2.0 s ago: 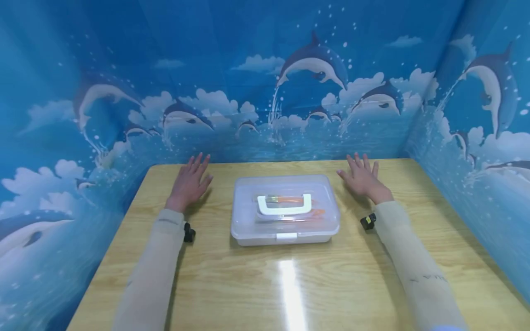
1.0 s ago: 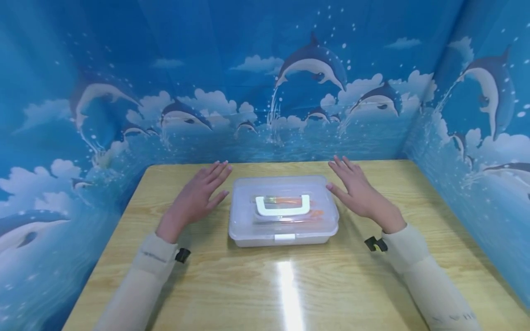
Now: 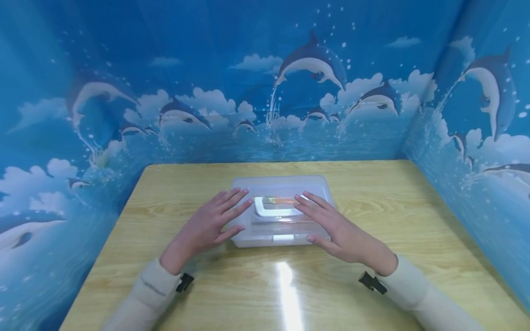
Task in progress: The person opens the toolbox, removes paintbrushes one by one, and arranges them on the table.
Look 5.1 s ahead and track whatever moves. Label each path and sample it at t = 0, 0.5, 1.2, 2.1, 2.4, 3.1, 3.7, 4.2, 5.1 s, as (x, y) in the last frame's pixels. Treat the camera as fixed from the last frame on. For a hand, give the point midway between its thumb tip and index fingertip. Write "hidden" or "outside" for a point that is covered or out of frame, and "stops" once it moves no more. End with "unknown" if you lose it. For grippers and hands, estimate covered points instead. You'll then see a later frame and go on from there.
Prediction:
left hand: (247, 214) (252, 221) (251, 225) stops
right hand: (300, 221) (283, 253) (278, 265) (288, 251) (288, 248) (286, 243) (286, 244) (287, 251) (287, 255)

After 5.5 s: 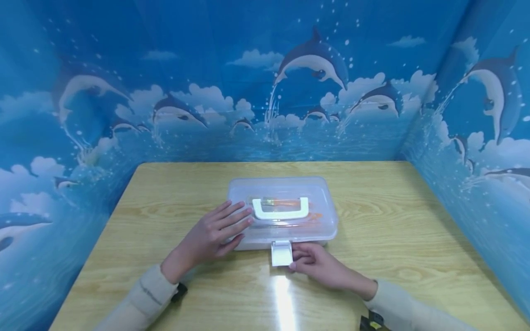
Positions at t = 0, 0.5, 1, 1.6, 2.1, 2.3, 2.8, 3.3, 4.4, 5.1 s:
right hand: (287, 257) (287, 258) (292, 256) (298, 255) (309, 230) (313, 225) (318, 220) (317, 221) stops

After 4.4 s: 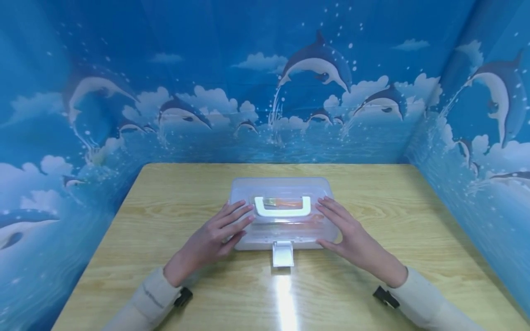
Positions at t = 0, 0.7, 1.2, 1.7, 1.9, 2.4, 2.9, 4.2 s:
left hand: (249, 226) (247, 226) (240, 229) (232, 238) (226, 243) (220, 255) (223, 260) (223, 259)
right hand: (317, 224) (316, 223) (318, 219) (319, 214) (320, 212) (320, 206) (320, 201) (319, 180)

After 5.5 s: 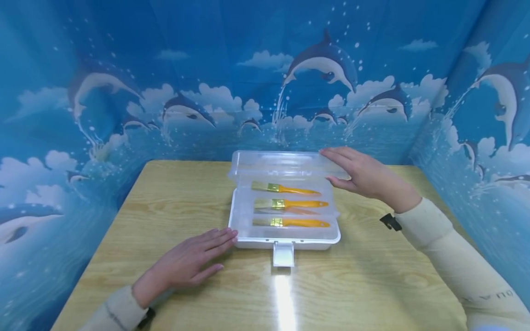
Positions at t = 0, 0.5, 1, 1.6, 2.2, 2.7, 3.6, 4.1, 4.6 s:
right hand: (323, 166) (322, 158) (322, 147) (323, 138) (324, 134) (320, 133) (316, 140) (311, 149) (312, 153)

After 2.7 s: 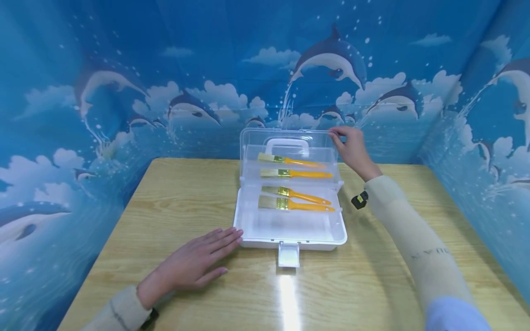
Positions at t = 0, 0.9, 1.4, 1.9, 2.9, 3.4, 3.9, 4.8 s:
right hand: (327, 132) (323, 139) (317, 147) (319, 152) (317, 154) (320, 154) (324, 154) (333, 160)

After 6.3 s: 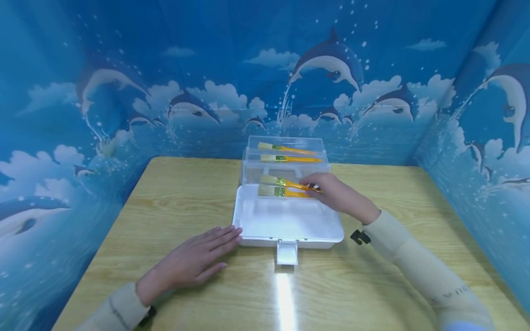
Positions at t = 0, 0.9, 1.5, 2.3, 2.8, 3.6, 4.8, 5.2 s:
wide orange-handled paintbrush: (293, 194) (293, 193) (293, 192) (293, 191) (293, 189) (291, 184) (298, 184) (307, 181)

